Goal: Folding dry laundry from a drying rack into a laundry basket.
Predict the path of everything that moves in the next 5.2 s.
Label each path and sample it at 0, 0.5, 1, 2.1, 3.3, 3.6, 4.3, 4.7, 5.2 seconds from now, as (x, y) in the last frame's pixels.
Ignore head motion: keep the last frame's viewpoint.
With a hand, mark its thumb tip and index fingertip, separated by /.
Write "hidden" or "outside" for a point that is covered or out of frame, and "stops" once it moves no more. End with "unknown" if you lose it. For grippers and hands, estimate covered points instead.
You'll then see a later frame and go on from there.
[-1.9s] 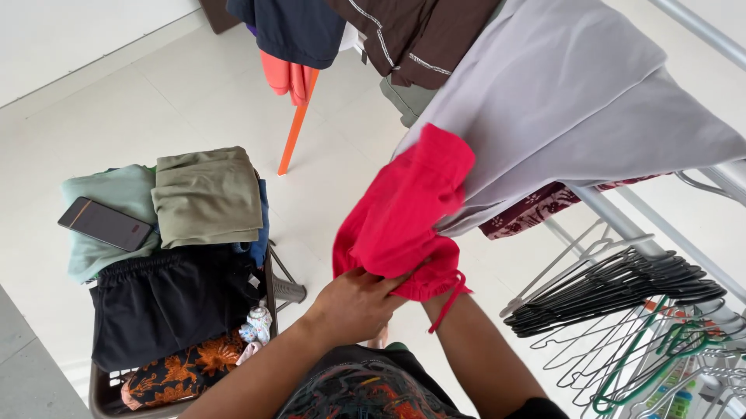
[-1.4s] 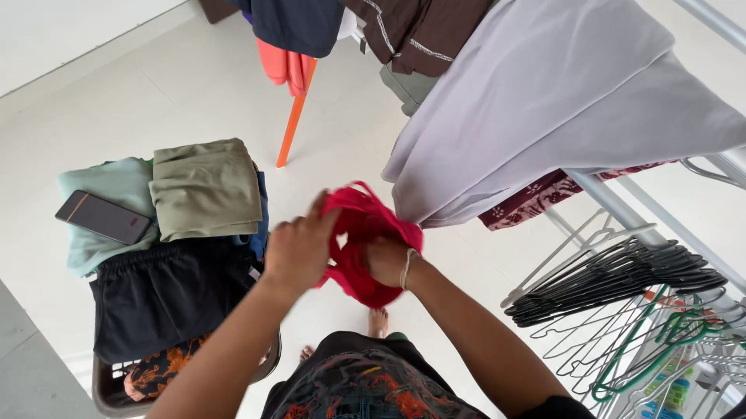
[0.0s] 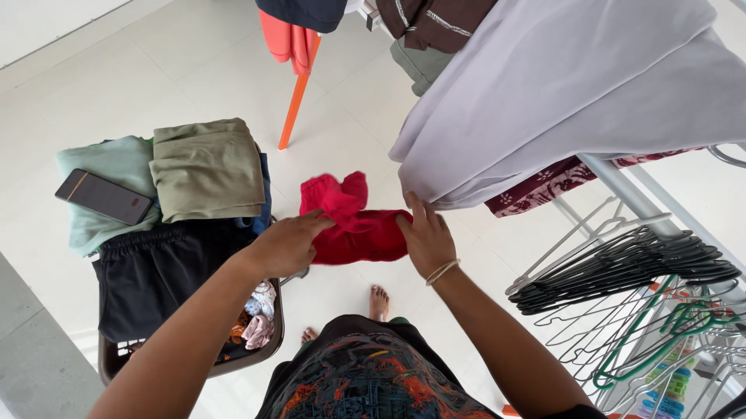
red drawstring shorts: (352, 227) (330, 221) (350, 263) (347, 238) (337, 221) (360, 216) (355, 220) (296, 250) (124, 208)
left hand: (304, 248)/(328, 216) (255, 197)/(288, 176) (288, 251)/(294, 251) (296, 222)/(284, 205) (303, 192)/(300, 184) (329, 198)/(322, 190) (340, 229)/(334, 201) (266, 232)/(265, 195) (82, 267)/(79, 239)
right hand: (410, 230)/(404, 215) (413, 194)/(395, 182) (418, 247)/(404, 238) (414, 226)/(425, 217) (399, 234)/(380, 211) (401, 204)/(390, 182) (370, 208)/(383, 182) (327, 224)/(338, 202) (199, 238)/(166, 216)

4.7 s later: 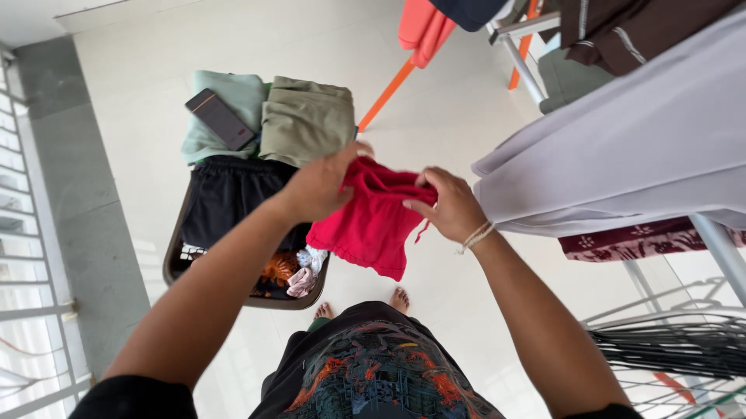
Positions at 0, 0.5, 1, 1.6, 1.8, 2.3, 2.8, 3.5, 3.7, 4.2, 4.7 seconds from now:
red drawstring shorts: (371, 218) (238, 121) (263, 230) (265, 204) (262, 196) (272, 195) (265, 228) (282, 250) (277, 241) (277, 246) (245, 270)
left hand: (353, 191)/(368, 157) (200, 159)/(212, 134) (257, 303)/(257, 278) (247, 209)/(242, 200) (239, 199)/(237, 191) (258, 209)/(230, 221) (245, 248)/(250, 234) (272, 248)/(252, 236) (271, 253)/(242, 237) (298, 276)/(291, 237) (327, 254)/(319, 223)
right hand: (406, 205)/(424, 188) (302, 173)/(289, 141) (315, 290)/(307, 272) (313, 228)/(322, 203) (310, 210)/(317, 201) (314, 219)/(335, 199) (312, 235)/(326, 218) (328, 258)/(333, 255) (328, 252)/(335, 229) (321, 286)/(300, 262) (337, 272)/(329, 247)

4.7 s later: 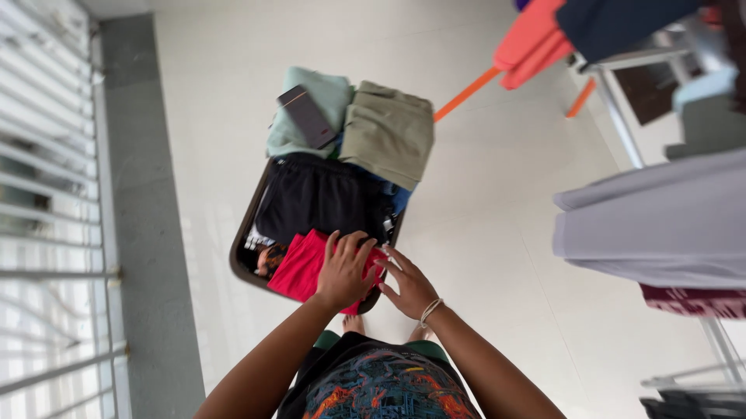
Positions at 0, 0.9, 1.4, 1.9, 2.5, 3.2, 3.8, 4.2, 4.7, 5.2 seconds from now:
brown shorts: hidden outside outside outside (538, 280) (520, 254) (517, 280) (517, 279) (512, 314) (536, 305)
left hand: (373, 269)/(369, 238) (630, 312)/(650, 310) outside outside (506, 247)/(510, 221) (496, 199)/(501, 188) (508, 207)/(517, 221) (538, 233)/(523, 253) (576, 271)/(552, 281) (502, 222)/(487, 219)
right hand: (380, 287)/(375, 262) (687, 367)/(712, 348) (735, 273)/outside outside (515, 345)/(542, 271) (548, 292)/(559, 299) (571, 290)/(580, 277) (515, 283)/(515, 272) (498, 282)/(497, 275) (579, 312)/(586, 274)

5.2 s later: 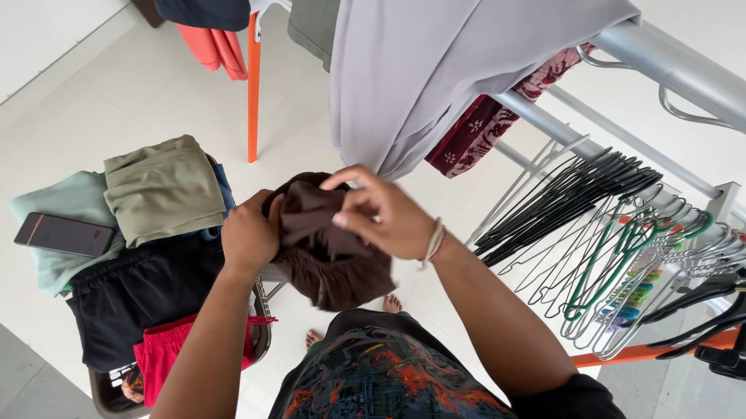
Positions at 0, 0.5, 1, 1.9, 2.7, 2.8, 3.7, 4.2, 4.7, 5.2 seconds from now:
brown shorts: (326, 242) (349, 187) (370, 183) (392, 218) (337, 207) (325, 255) (375, 216) (333, 244) (349, 226) (338, 242)
left hand: (281, 197)/(275, 202) (377, 243)/(367, 211) (332, 216)/(338, 198) (338, 193)/(347, 183) (271, 249)/(271, 235) (279, 262)/(277, 241) (376, 292)/(375, 291) (282, 228)/(275, 235) (294, 247)/(308, 213) (273, 229)/(283, 212)
right hand: (335, 228)/(326, 196) (378, 166)/(379, 163) (408, 202)/(405, 165) (451, 221)/(459, 218) (395, 239)/(366, 216) (384, 245)/(360, 224) (336, 268)/(331, 260) (353, 278)/(353, 273) (364, 274)/(354, 245) (376, 223)/(375, 203)

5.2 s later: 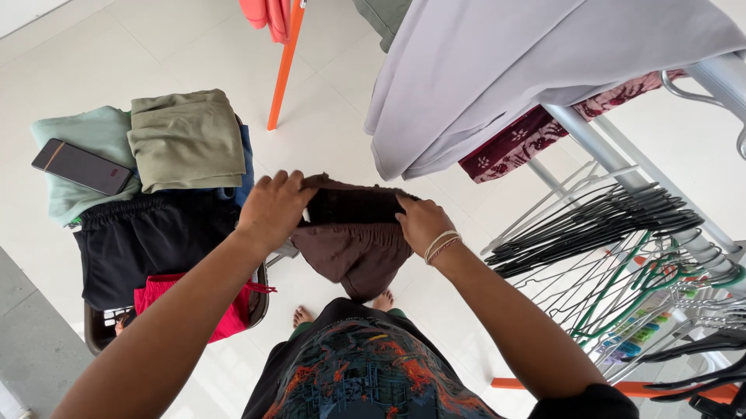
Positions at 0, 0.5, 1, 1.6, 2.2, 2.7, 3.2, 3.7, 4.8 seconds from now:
brown shorts: (356, 233) (362, 203) (351, 187) (345, 232) (348, 222) (346, 214) (353, 202) (377, 181) (288, 244)
left hand: (292, 207)/(305, 192) (297, 224)/(320, 186) (284, 181)/(287, 180) (274, 206)/(283, 212) (297, 208)/(286, 198) (296, 187)/(293, 180) (314, 186)/(326, 172) (374, 214)/(365, 186) (268, 272)/(266, 257)
right hand: (397, 220)/(399, 200) (417, 210)/(413, 185) (431, 195)/(428, 190) (414, 206)/(392, 202) (400, 211)/(424, 200) (417, 212)/(367, 205) (394, 203)/(388, 169) (377, 195)/(389, 175) (294, 231)/(266, 192)

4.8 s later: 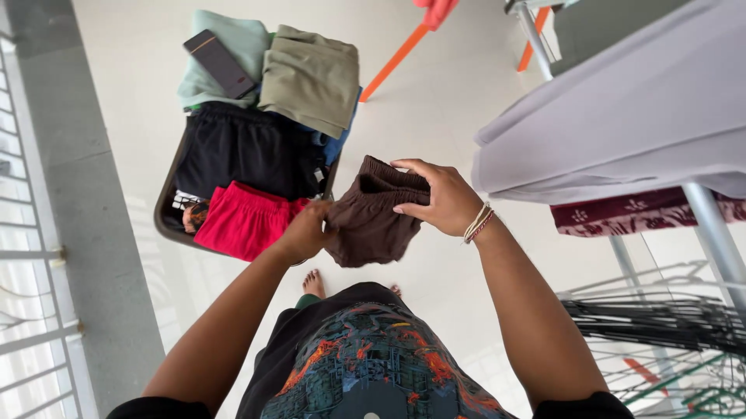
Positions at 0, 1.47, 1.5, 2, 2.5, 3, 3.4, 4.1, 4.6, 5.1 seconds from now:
brown shorts: (373, 215) (264, 188) (265, 190) (287, 200) (294, 199) (290, 244) (284, 263) (254, 250) (284, 217) (271, 219)
left hand: (335, 230)/(339, 216) (269, 221)/(272, 215) (267, 220)/(272, 216) (264, 182)/(259, 186) (275, 186)/(242, 199) (260, 232)/(266, 236) (236, 266)/(261, 254) (240, 283)/(245, 263) (290, 251)/(283, 232) (275, 232)/(268, 242)
right hand: (396, 209)/(393, 163) (294, 217)/(292, 178) (297, 226)/(292, 188) (317, 207)/(333, 214) (309, 198)/(337, 197) (312, 230)/(316, 216) (305, 239)/(298, 218) (300, 206)/(287, 181) (303, 199)/(311, 187) (295, 230)/(283, 201)

